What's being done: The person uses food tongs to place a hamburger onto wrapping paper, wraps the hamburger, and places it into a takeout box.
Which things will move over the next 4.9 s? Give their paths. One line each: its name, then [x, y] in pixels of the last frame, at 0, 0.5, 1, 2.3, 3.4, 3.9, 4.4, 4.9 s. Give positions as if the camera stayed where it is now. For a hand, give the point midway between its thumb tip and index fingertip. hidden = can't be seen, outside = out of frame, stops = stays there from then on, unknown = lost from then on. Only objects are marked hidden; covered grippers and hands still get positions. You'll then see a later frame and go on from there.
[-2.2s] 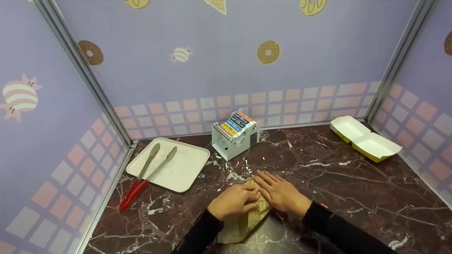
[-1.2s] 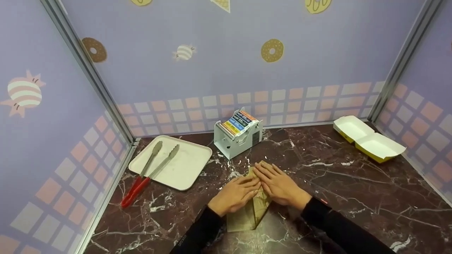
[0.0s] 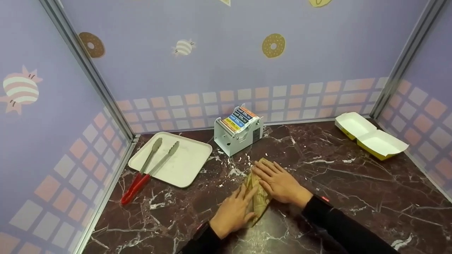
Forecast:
hamburger in brown wrapping paper: [258, 190] [258, 190] [258, 190] [257, 191] [263, 190] [269, 181] [267, 178] [267, 178]
left hand: [255, 197] [256, 204] [246, 212] [247, 188] [255, 178] [259, 161] [255, 163] [252, 162]

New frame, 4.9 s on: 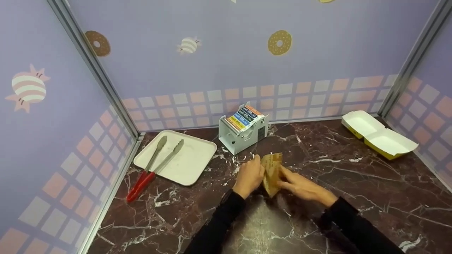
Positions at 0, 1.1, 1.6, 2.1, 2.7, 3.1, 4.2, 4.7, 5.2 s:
left hand: [257, 160] [258, 161] [265, 162] [264, 167] [271, 163] [274, 172] [280, 175] stops
right hand: [273, 169] [280, 156] [279, 160] [277, 164] [277, 169] [275, 169] [276, 164] [276, 169] [275, 172]

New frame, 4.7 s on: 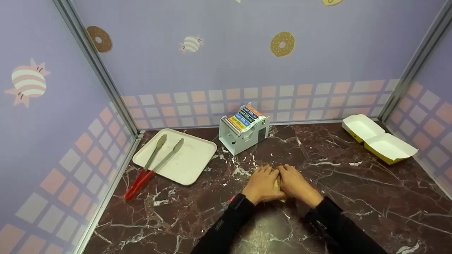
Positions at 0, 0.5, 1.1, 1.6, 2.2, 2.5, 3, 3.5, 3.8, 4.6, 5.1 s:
hamburger in brown wrapping paper: [276, 185] [277, 185] [277, 186] [276, 188] [275, 189] [273, 188] [271, 186] [265, 186] stops
left hand: [281, 178] [279, 180] [278, 178] [279, 182] [277, 178] [275, 177] [275, 177] [240, 144] [227, 141] [228, 133] [231, 135]
right hand: [276, 171] [275, 174] [272, 175] [271, 177] [276, 185] [270, 184] stops

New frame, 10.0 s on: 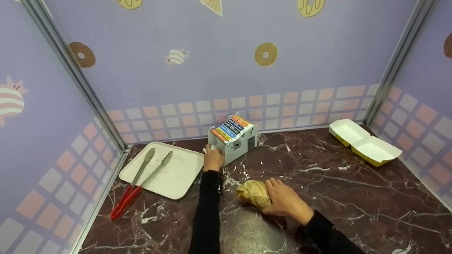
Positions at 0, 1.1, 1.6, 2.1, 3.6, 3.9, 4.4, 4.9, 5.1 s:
orange sticker label: hidden [220, 136] [222, 136] [222, 137] [252, 153] [254, 171] [257, 175] stops
left hand: [219, 152] [217, 143] [213, 131] [216, 131] [251, 141] [254, 161] [255, 168] [255, 173] [255, 174]

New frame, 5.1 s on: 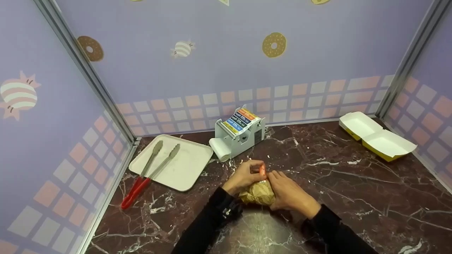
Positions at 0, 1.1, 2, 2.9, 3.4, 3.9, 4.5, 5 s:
orange sticker label: [263, 171] [259, 181] [259, 182] stops
left hand: [262, 167] [261, 177] [259, 179] [258, 182] [260, 188] [265, 185] [262, 189] [260, 192]
right hand: [266, 189] [264, 189] [263, 185] [258, 183] [258, 185] [258, 185] [262, 185] [374, 140]

